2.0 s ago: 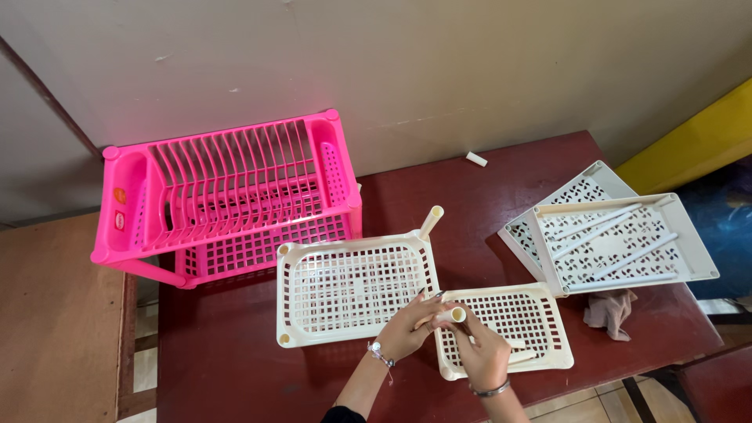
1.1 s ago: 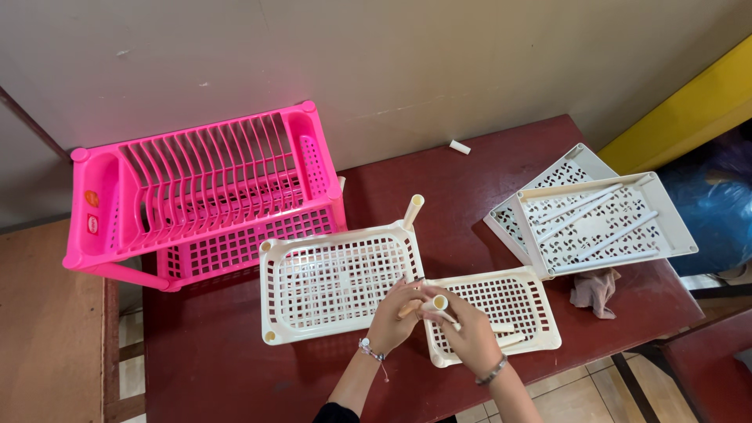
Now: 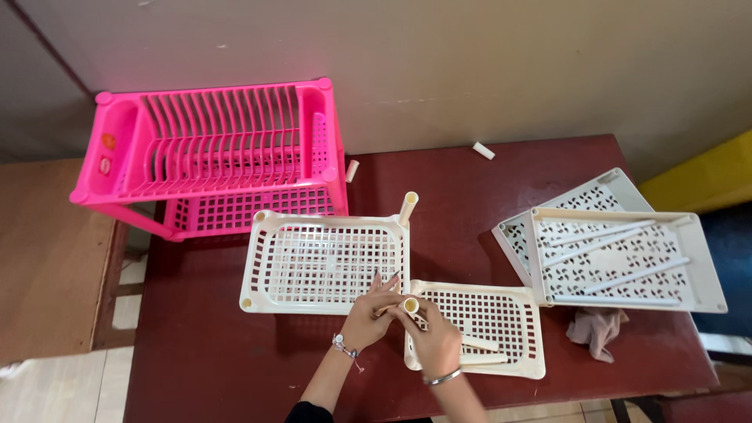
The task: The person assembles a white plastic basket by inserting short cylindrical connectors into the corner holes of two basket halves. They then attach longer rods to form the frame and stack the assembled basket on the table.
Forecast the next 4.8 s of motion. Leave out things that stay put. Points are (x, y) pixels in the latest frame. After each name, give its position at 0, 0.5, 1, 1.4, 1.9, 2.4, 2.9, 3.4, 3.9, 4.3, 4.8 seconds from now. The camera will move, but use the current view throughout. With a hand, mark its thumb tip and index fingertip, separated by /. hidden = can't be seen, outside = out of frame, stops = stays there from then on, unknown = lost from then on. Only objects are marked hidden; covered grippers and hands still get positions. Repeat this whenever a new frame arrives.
white plastic basket rack base: (328, 264) (328, 264) (328, 264) (328, 264) (328, 264) (328, 264) (328, 264) (328, 264) (328, 264) (305, 285) (325, 287)
cream plastic rod: (479, 343) (479, 343) (468, 340) (500, 298) (360, 304) (208, 246) (203, 240) (201, 245) (199, 244) (205, 237) (216, 234)
left hand: (402, 313)/(408, 303) (403, 309)/(410, 298) (414, 308)/(417, 289) (348, 295)/(374, 264) (341, 312)/(341, 282) (231, 258)/(232, 234) (230, 251)/(232, 233) (230, 255)/(234, 233) (228, 254)/(239, 240) (226, 249)/(237, 230) (230, 244)/(238, 231)
right hand: (396, 312)/(415, 293) (407, 313)/(410, 287) (482, 347)/(482, 336) (522, 320)/(528, 298) (365, 310)/(378, 287) (221, 258)/(231, 232) (205, 254)/(220, 228) (200, 259)/(216, 233) (205, 255)/(199, 232) (221, 246)/(214, 227) (278, 256)/(295, 227)

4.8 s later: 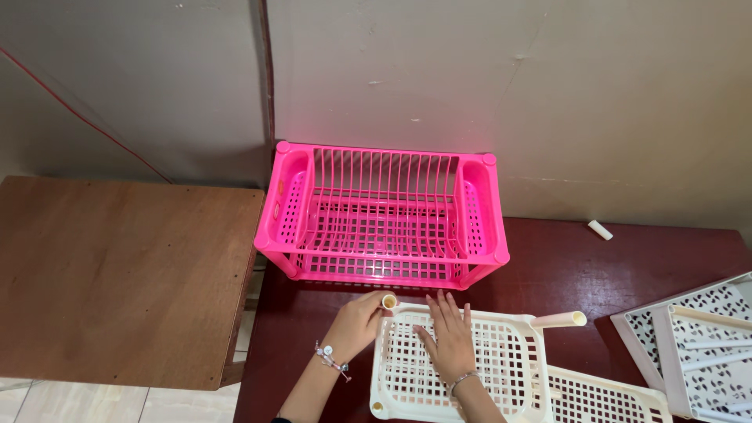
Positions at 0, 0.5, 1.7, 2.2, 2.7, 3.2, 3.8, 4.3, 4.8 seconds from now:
left hand: (383, 309)/(392, 296) (405, 303)/(396, 313) (397, 295)/(395, 298) (400, 314)/(378, 308) (404, 302)/(397, 300) (404, 305)/(379, 315) (410, 307)/(400, 302) (403, 304)/(385, 314) (453, 376)/(417, 336)
right hand: (415, 323)/(430, 294) (415, 328)/(427, 301) (413, 327)/(426, 303) (415, 326)/(427, 302) (415, 326)/(428, 302) (415, 327)/(427, 302) (416, 326)/(428, 301) (417, 328)/(428, 299) outside/(483, 404)

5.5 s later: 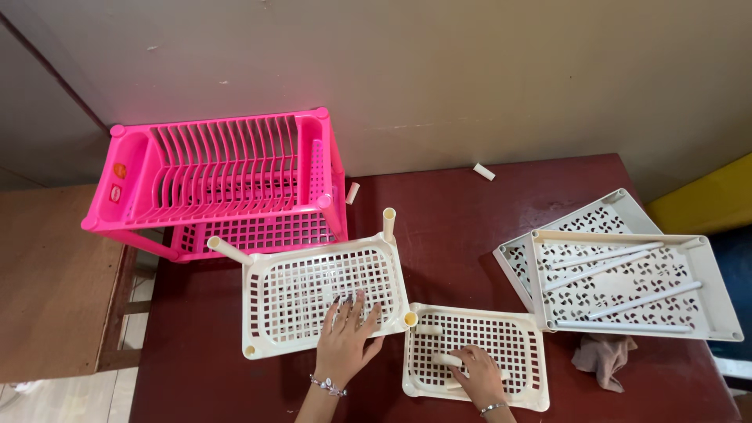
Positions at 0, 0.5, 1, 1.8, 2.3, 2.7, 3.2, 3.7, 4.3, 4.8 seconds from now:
white plastic basket rack base: (325, 297) (326, 296) (324, 295) (324, 295) (324, 295) (324, 295) (324, 295) (324, 295) (342, 330) (343, 299)
cream plastic rod: (458, 380) (468, 383) (470, 366) (219, 356) (217, 359) (215, 357) (179, 368) (206, 360) (207, 357) (221, 339)
left hand: (382, 334)/(377, 305) (378, 337)/(376, 304) (377, 348)/(374, 321) (236, 361)/(239, 338) (229, 368)/(235, 347) (224, 359)/(238, 355) (212, 365)/(241, 357) (248, 344)/(255, 354) (242, 350)/(237, 362) (258, 317)/(258, 339)
right hand: (451, 368)/(454, 352) (491, 365)/(488, 347) (480, 381)/(483, 364) (265, 368)/(264, 349) (274, 364)/(269, 338) (276, 361)/(277, 347) (275, 356)/(275, 350) (266, 362)/(265, 352) (287, 393)/(290, 324) (323, 336)/(291, 320)

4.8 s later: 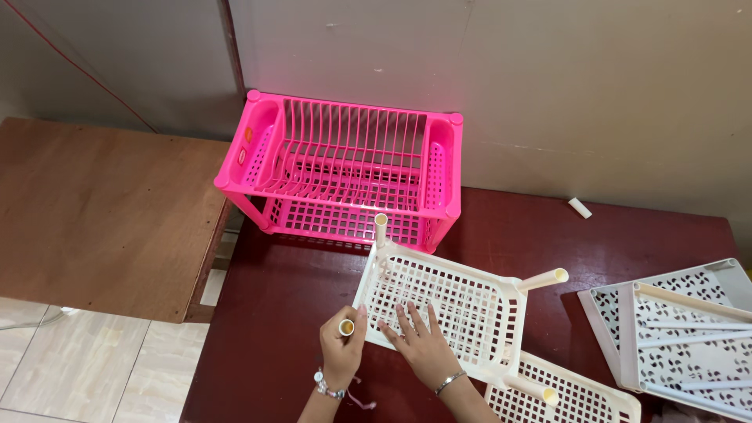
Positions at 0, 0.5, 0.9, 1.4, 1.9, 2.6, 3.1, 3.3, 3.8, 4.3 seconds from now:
cream plastic rod: (347, 328) (348, 328) (343, 335) (344, 331) (340, 326) (334, 324) (329, 330) (326, 329) (326, 334) (332, 332)
left hand: (363, 310)/(359, 332) (363, 322)/(357, 328) (364, 338)/(347, 345) (357, 321)/(361, 327) (363, 325)/(357, 332) (354, 333)/(348, 335) (358, 326)/(353, 334) (351, 345)/(336, 340) (348, 317)/(352, 332) (357, 321)/(357, 313)

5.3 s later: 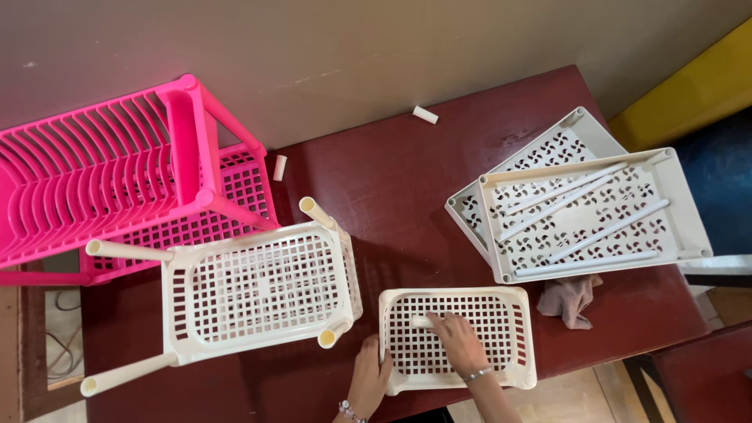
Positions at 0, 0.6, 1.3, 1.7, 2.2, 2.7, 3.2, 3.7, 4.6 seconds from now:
white plastic lattice basket: (457, 338) (416, 378) (166, 373) (177, 334) (225, 344) (247, 352) (244, 344) (240, 345) (249, 335)
cream plastic rod: (334, 334) (334, 334) (368, 327) (383, 324) (413, 330) hidden hidden hidden hidden
short white cylindrical connector: (448, 328) (518, 324) (461, 336) (422, 345) stops
short white cylindrical connector: (421, 321) (553, 304) (419, 300) (419, 300) hidden hidden hidden hidden hidden
left hand: (389, 352)/(383, 347) (343, 390)/(342, 376) outside/(76, 415) (81, 372)/(95, 357) (130, 374)/(143, 372) (150, 387)/(163, 384) (149, 380)/(163, 374) (144, 377)/(159, 372) (153, 371)/(163, 362)
right hand: (450, 330)/(428, 310) (528, 306)/(532, 291) (402, 301)/(421, 267) (369, 323)/(364, 321) (411, 347)/(410, 293) (412, 331)/(408, 285) (390, 310)/(398, 274) (385, 314)/(391, 276) (397, 308)/(402, 277)

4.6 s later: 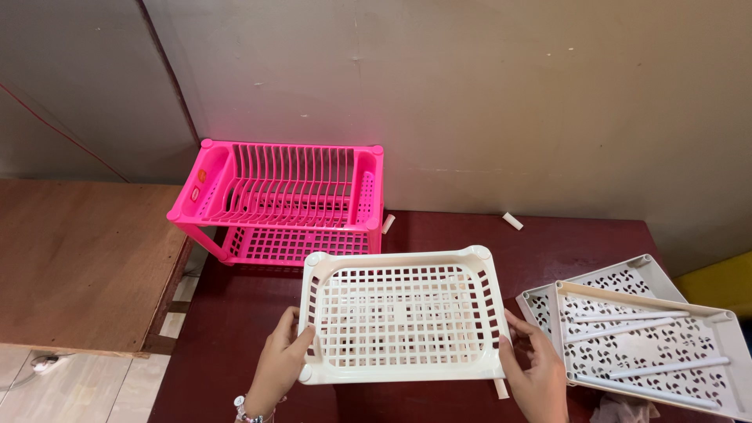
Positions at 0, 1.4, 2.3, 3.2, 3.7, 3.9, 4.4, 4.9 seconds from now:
left hand: (312, 325)/(313, 324) (306, 254)/(305, 256) (309, 242)/(316, 250) (344, 311)/(328, 271) (332, 306)/(323, 269) (331, 308)/(321, 271) (333, 308)/(321, 268) (327, 232)/(326, 233)
right hand: (503, 338)/(509, 318) (474, 231)/(471, 244) (467, 232)/(467, 230) (466, 318)/(487, 277) (461, 321)/(481, 275) (481, 316)/(487, 275) (498, 334)/(499, 295) (498, 232)/(488, 237)

